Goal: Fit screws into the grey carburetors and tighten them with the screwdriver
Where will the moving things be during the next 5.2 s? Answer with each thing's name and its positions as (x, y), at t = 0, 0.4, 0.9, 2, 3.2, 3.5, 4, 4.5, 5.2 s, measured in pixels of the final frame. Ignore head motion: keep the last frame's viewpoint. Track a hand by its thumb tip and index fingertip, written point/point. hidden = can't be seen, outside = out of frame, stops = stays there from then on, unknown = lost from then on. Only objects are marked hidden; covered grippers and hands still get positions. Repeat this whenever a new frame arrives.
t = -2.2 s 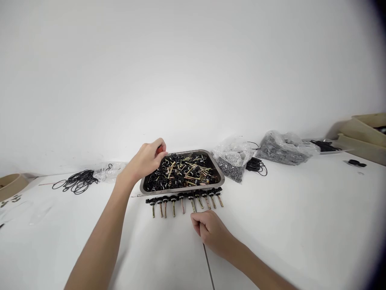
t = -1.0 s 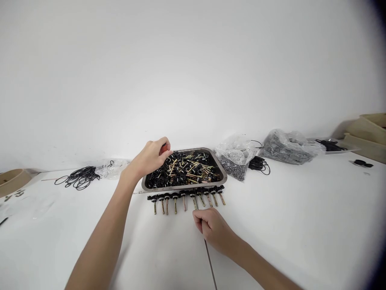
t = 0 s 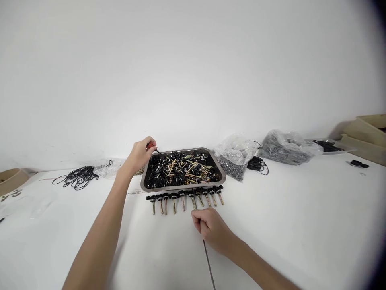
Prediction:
red-handled screwdriver: (154, 149) (155, 149) (152, 154) (148, 150) (71, 169) (48, 174) (54, 169) (50, 147) (134, 162)
thin black rubber ring: hidden hidden hidden (165, 139) (87, 170) (65, 179) hidden hidden hidden
left hand: (157, 146)/(157, 147) (157, 147)/(157, 148) (152, 156)/(151, 153) (146, 157)/(144, 157) unknown

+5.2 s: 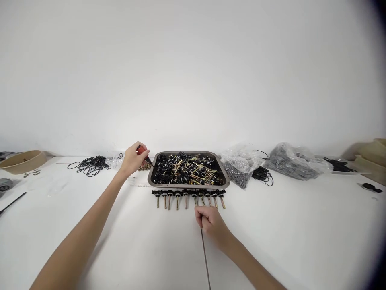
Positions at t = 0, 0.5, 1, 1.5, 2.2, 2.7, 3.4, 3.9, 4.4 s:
red-handled screwdriver: (147, 157) (146, 161) (147, 164) (147, 163) (140, 151) (156, 165) (177, 205) (178, 213) (185, 224)
left hand: (151, 152)/(148, 152) (146, 155)/(143, 155) (145, 158)/(143, 160) (146, 157)/(143, 159) (142, 144)/(138, 143) (156, 158)/(152, 157) (164, 204)/(167, 199) (165, 209)/(168, 206) (180, 227)/(178, 216)
right hand: (207, 224)/(205, 226) (206, 224)/(204, 226) (206, 224)/(204, 226) (205, 224)/(204, 226) (205, 223)/(205, 225) (209, 221)/(206, 222) (209, 223)/(206, 225) (218, 211)/(209, 209) (192, 170)/(188, 165)

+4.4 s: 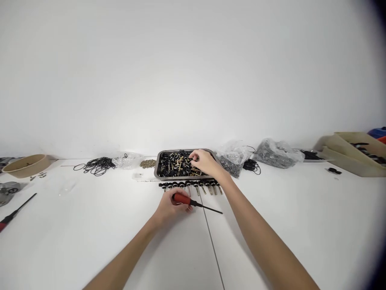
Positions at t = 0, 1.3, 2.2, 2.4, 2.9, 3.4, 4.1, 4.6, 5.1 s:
small black part: hidden hidden (188, 164) (187, 161) (187, 162) (194, 158) (268, 150) (254, 162) hidden
right hand: (194, 161)/(190, 158) (190, 172)/(189, 169) (188, 170)/(185, 166) (188, 167)/(184, 164) (186, 167)/(184, 164) (196, 162)/(192, 159) (264, 153)/(269, 151) (254, 164)/(255, 161) (256, 155)/(257, 153)

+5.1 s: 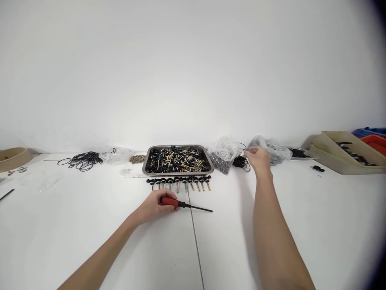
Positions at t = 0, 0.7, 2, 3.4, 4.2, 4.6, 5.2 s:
right hand: (246, 152)/(248, 150) (183, 168)/(176, 164) (190, 160)/(181, 156) (184, 160)/(183, 163) (185, 160)/(184, 164) (183, 155)/(182, 158) (184, 154)/(184, 157)

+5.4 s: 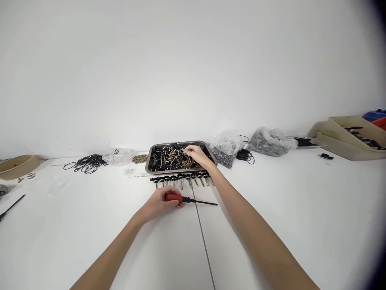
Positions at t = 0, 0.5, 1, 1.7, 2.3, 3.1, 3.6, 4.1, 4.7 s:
small silver metal piece: (184, 151) (184, 153) (188, 149) (194, 150) hidden hidden hidden hidden hidden
right hand: (185, 152)/(186, 154) (185, 153)/(185, 156) (190, 152)/(189, 152) (195, 149)/(193, 150) (182, 157)/(181, 159) (189, 157)/(183, 152) (184, 159)/(178, 158) stops

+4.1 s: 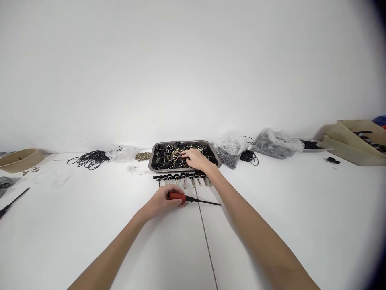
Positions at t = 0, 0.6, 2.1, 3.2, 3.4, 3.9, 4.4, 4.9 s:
right hand: (189, 159)/(181, 159) (188, 158)/(182, 159) (190, 156)/(184, 158) (192, 152)/(186, 153) (192, 152)/(185, 153) (192, 152)/(185, 153) (196, 150)/(188, 149) (197, 151)/(189, 151)

